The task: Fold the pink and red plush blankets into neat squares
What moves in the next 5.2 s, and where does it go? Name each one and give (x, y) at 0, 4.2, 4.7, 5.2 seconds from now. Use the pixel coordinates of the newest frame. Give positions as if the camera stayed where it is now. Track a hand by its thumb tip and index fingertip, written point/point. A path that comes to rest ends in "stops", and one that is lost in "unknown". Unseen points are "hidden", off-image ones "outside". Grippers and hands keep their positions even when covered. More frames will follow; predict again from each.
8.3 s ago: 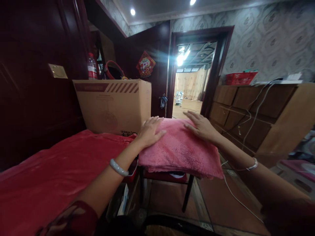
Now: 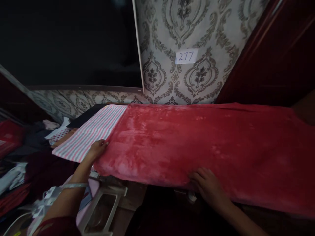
red plush blanket: (202, 149) (200, 134) (208, 134) (198, 135)
left hand: (108, 142)/(106, 147) (265, 202)/(264, 204) (280, 214)/(277, 214) (269, 187)/(276, 183)
right hand: (196, 176)/(189, 179) outside unknown

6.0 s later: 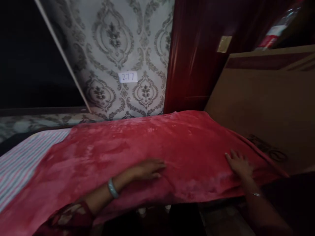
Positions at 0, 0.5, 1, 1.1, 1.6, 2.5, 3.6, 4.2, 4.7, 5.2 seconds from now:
red plush blanket: (150, 157) (164, 160) (160, 159) (157, 163) (151, 162) (142, 162) (140, 147) (134, 159) (141, 164) (144, 163)
left hand: (160, 178)/(167, 169) (41, 187)/(41, 179) (28, 195)/(22, 204) (26, 198)/(20, 208) (1, 196)/outside (42, 159)/(36, 170) (66, 132)/(66, 132) (18, 189)/(16, 195) outside unknown

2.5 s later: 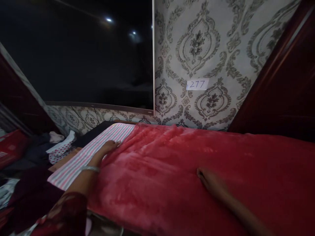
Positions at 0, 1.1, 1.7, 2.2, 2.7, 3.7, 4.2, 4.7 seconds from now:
red plush blanket: (209, 184) (203, 163) (198, 174) (213, 188) (209, 185) (204, 162) (205, 167) (207, 171)
left hand: (120, 141)/(116, 149) (131, 124)/(131, 124) (107, 159)/(106, 163) (91, 170)/(90, 176) unknown
right hand: (199, 173)/(199, 179) (193, 171)/(193, 177) (194, 172)/(196, 178) (198, 170)/(197, 172) (212, 187)/(204, 170) outside outside outside

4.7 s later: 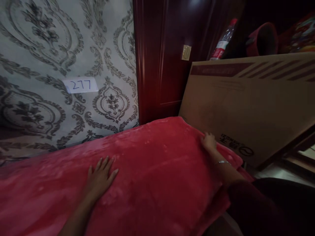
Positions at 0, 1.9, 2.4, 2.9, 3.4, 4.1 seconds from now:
red plush blanket: (133, 180) (130, 169) (134, 171) (134, 170) (136, 168) (135, 167)
left hand: (114, 169)/(113, 159) (111, 176)/(110, 164) (112, 178)/(111, 166) (112, 177)/(112, 164) (114, 175)/(115, 160) (111, 178)/(111, 165)
right hand: (203, 137)/(204, 134) (177, 116)/(177, 116) (177, 116)/(178, 116) (149, 124)/(147, 124) (148, 123)/(147, 124) (172, 119)/(173, 118)

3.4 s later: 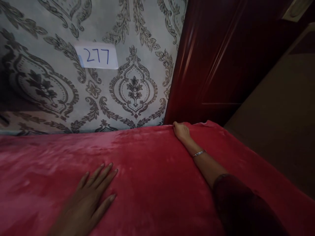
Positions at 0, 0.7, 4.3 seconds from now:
red plush blanket: (145, 184) (147, 177) hidden
left hand: (111, 195)/(118, 171) (109, 193)/(115, 172) (116, 183)/(118, 164)
right hand: (176, 125)/(174, 126) (217, 128)/(217, 127) unknown

